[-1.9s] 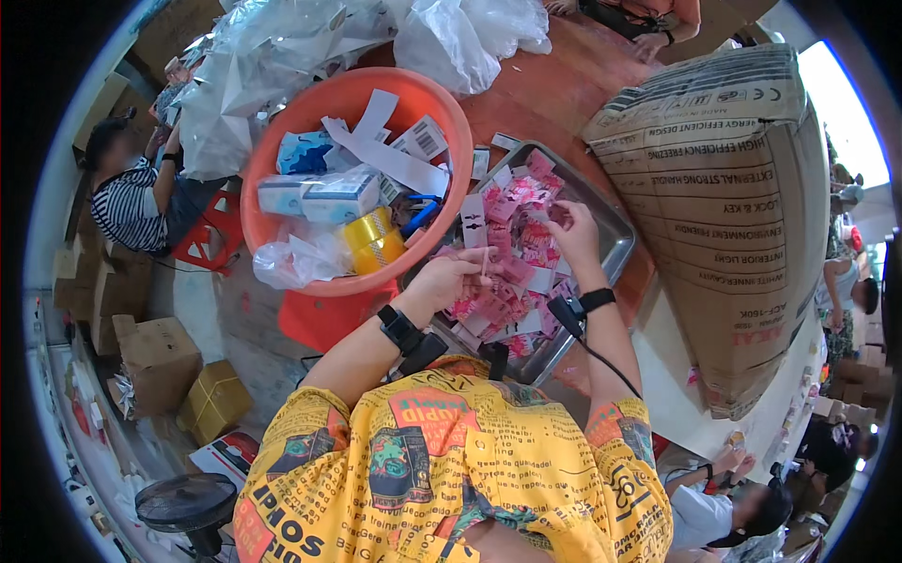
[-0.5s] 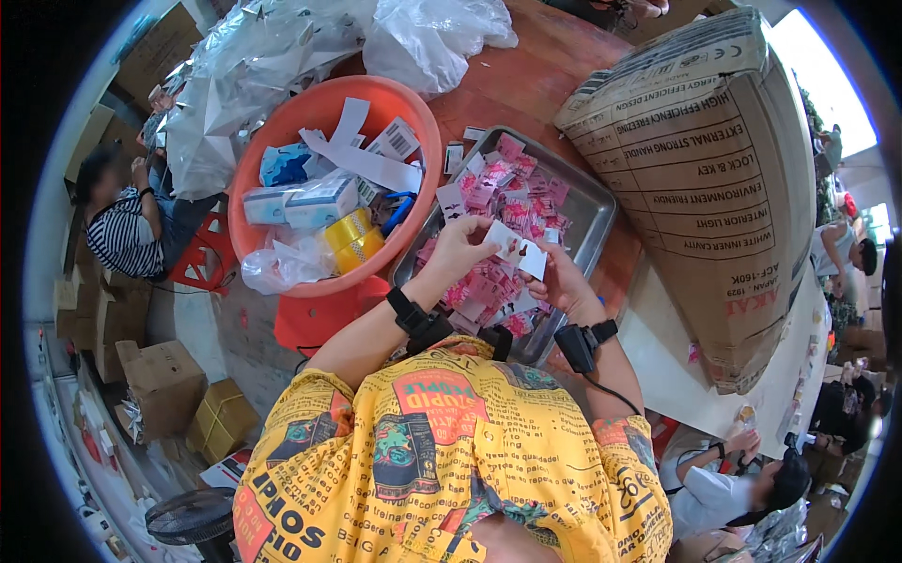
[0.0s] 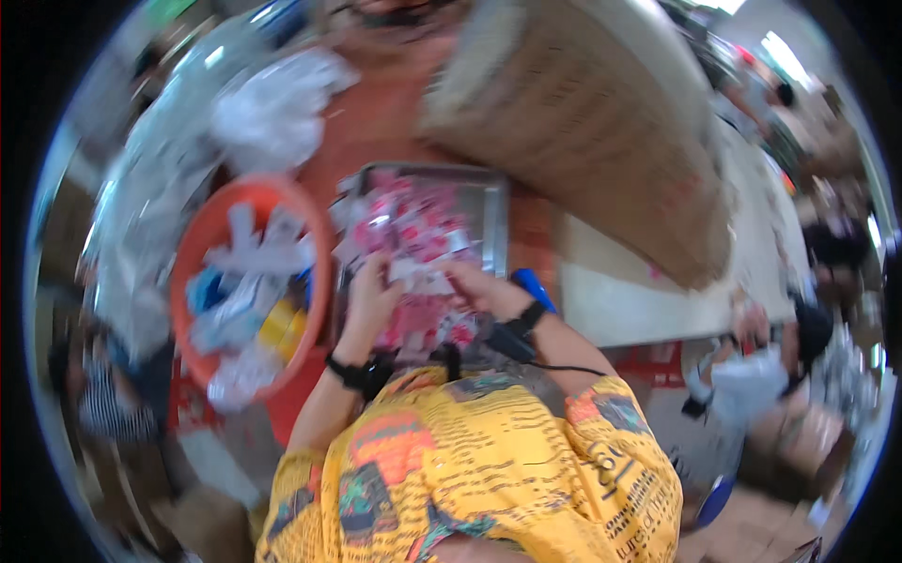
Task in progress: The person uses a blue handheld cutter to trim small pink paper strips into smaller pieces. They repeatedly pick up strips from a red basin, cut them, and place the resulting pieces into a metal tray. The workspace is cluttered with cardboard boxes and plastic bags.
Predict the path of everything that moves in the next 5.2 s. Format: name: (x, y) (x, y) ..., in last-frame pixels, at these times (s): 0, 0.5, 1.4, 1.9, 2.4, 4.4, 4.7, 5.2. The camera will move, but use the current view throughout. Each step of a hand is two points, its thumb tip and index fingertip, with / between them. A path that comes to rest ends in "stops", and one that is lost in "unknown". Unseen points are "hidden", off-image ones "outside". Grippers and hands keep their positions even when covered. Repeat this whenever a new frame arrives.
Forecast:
pink and white folding card: (419, 274) (416, 272) (367, 279) (372, 280) (343, 339) (429, 263) (420, 257) (317, 283)
metal tray of pink cards: (427, 253) (427, 253) (427, 253) (424, 246) (423, 247) (377, 154) stops
left hand: (398, 283)/(393, 264) (402, 276)/(396, 251) (358, 275)/(365, 264) (360, 272)/(368, 261) (332, 328)/(336, 319) (400, 256)/(420, 254) (404, 262)/(412, 250) (306, 285)/(310, 274)
right hand: (432, 264)/(435, 283) (435, 254)/(431, 276) (424, 293)/(417, 280) (433, 332)/(424, 314) (440, 349)/(436, 337) (460, 274)/(455, 272) (448, 264)/(442, 266) (439, 330)/(433, 325)

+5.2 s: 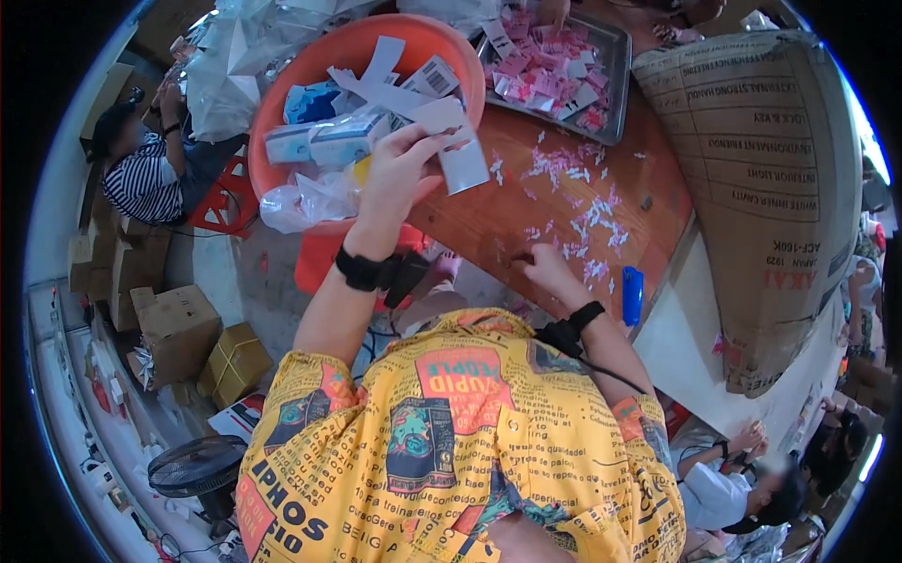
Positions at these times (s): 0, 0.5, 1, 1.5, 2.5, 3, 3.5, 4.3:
pink and white folding card: (452, 144) (418, 169) (431, 198) (430, 207) (576, 191) (587, 192) (581, 208) (595, 203)
left hand: (440, 139)/(450, 131) (404, 160)/(414, 151) (419, 182)/(431, 176) (410, 195)/(421, 189) (572, 180)/(569, 190) (581, 182)/(582, 194) (583, 194)/(590, 206) (568, 150)/(576, 148)
right hand: (520, 262)/(517, 253) (558, 146)/(562, 127) (575, 145)/(577, 139) (641, 119)/(642, 112) (629, 163)/(622, 163) (622, 184)/(622, 182) (610, 188)/(605, 175) (616, 189)/(613, 181)

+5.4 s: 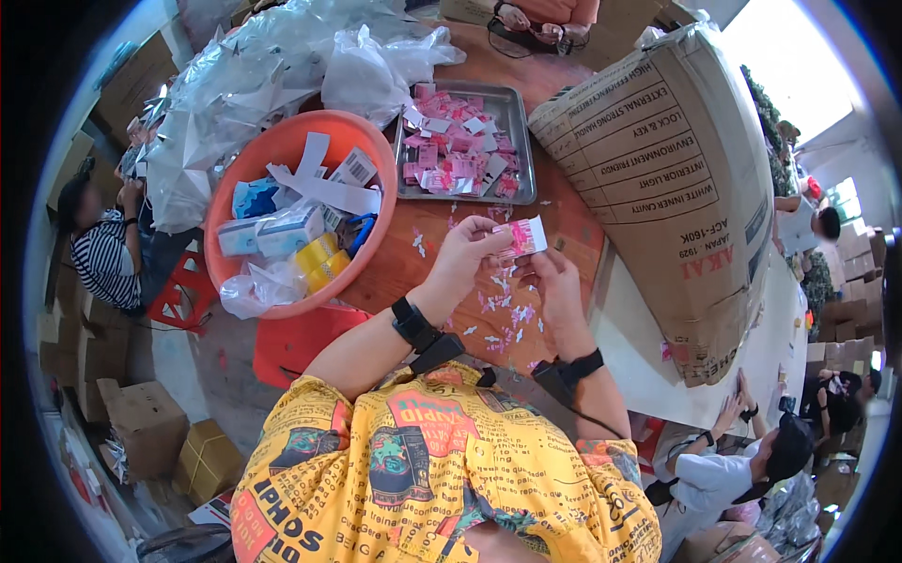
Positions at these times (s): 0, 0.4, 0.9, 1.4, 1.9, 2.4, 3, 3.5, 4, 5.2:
pink and white folding card: (520, 238) (538, 234) (535, 235) (527, 241) (517, 246) (509, 246) (510, 250) (513, 260) (522, 274) (517, 302)
left hand: (504, 232)/(502, 225) (511, 241)/(516, 242) (515, 241)/(517, 246) (511, 239)/(508, 244) (514, 252)/(508, 232) (512, 267)/(509, 231) (508, 269)/(506, 235) (512, 271)/(519, 241) (523, 267)/(524, 266) (532, 289)/(529, 290)
right hand: (535, 247)/(524, 243) (544, 242)/(535, 243) (527, 248)/(525, 242) (534, 244)/(528, 240) (537, 248)/(531, 244) (537, 247)/(529, 246) (533, 250)/(526, 249) (530, 261)/(529, 254) (531, 280)/(527, 278) (553, 308)/(541, 318)

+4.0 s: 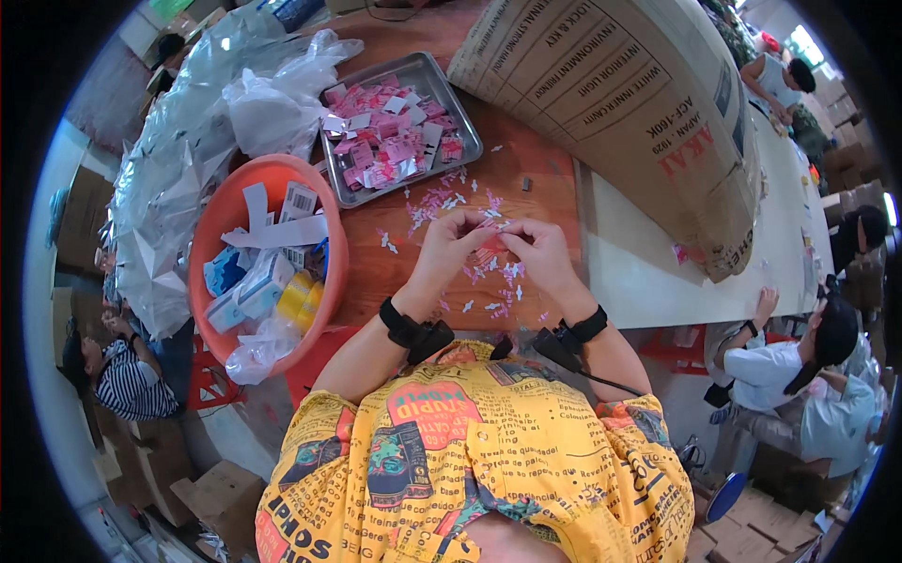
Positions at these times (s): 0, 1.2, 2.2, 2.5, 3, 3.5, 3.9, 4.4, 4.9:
pink and white folding card: (492, 236) (500, 264) (517, 255) (508, 261) (492, 270) (474, 258) (482, 257) (494, 256) (512, 262)
blue stapler: hidden (543, 275) (537, 276) (537, 275) (520, 284) (520, 270) (544, 291) stops
left hand: (489, 230)/(490, 227) (510, 247)/(508, 248) (522, 261)/(528, 254) (533, 278)/(533, 266) (511, 289)/(513, 282) (486, 259)/(487, 253) (496, 257)/(495, 260) (509, 251)/(508, 253) (530, 253)/(526, 255)
right hand: (503, 239)/(499, 238) (537, 258)/(532, 271) (531, 248)/(524, 258) (533, 264)/(521, 255) (509, 264)/(521, 278) (512, 251)/(524, 263) (528, 247)/(533, 250) (670, 251)/(669, 245) (660, 257)/(666, 247)

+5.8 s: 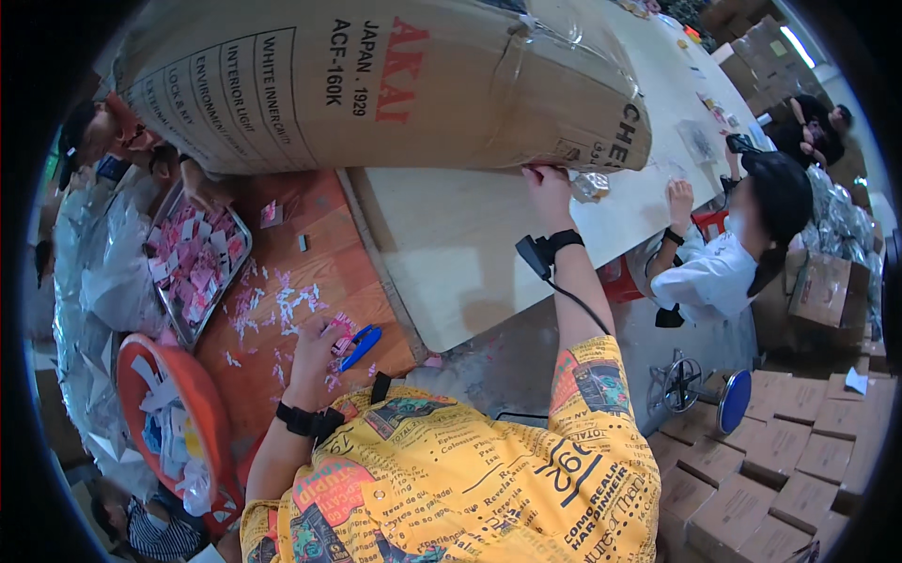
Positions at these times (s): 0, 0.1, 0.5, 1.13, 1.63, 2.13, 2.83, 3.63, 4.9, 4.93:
pink and white folding card: (340, 335) (344, 333) (364, 326) (369, 343) (530, 266) (561, 242) stops
small pink packet: (530, 169) (527, 174) (394, 295) (377, 324) (533, 260) (560, 238) stops
pink and white folding card: (271, 214) (271, 214) (271, 214) (271, 214) (271, 214) (271, 214) (271, 214) (212, 322) (173, 350) (174, 351)
left hand: (340, 325)/(344, 328) (345, 325)/(349, 325) (359, 324)/(358, 317) (368, 319)/(374, 325) (351, 324)/(356, 320) (330, 329)/(335, 325) (268, 362)/(268, 358) (251, 337)/(266, 333) (237, 319)/(254, 308) (238, 318)/(255, 307)
right hand: (524, 170)/(532, 168) (523, 174)/(530, 174) (387, 294)/(383, 290) (378, 338)/(374, 329) (532, 272)/(523, 264) (582, 262)/(595, 249) (310, 232)/(313, 220) (273, 291)/(275, 288) (259, 287)/(263, 285) (259, 292)/(262, 289)

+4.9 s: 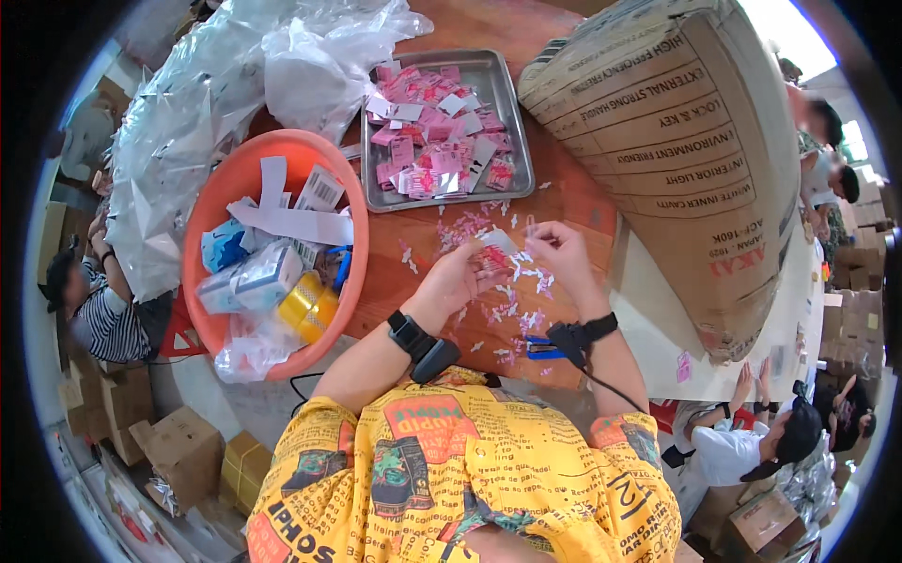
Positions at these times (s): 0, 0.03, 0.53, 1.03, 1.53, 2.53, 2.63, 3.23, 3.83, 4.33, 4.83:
pink and white folding card: (495, 251) (498, 252) (527, 281) (544, 278) (549, 267) (524, 281) (525, 281) (526, 280) (527, 277) (530, 281) (535, 295)
left hand: (478, 243)/(497, 247) (480, 244)/(500, 248) (506, 265)/(526, 277) (521, 265)/(524, 253) (540, 272)/(543, 277) (526, 292)/(522, 248) (525, 294)/(523, 249) (518, 274)/(520, 273) (520, 282)/(517, 280) (520, 291)/(518, 284) (528, 299)/(526, 297)
right hand: (528, 241)/(531, 242) (527, 245)/(530, 245) (540, 271)/(535, 257) (559, 264)/(558, 263) (567, 254)/(560, 254) (545, 275)/(537, 264) (543, 275)/(537, 266) (543, 282)/(538, 279) (541, 275)/(535, 270) (550, 276)/(545, 273) (551, 290)/(549, 289)

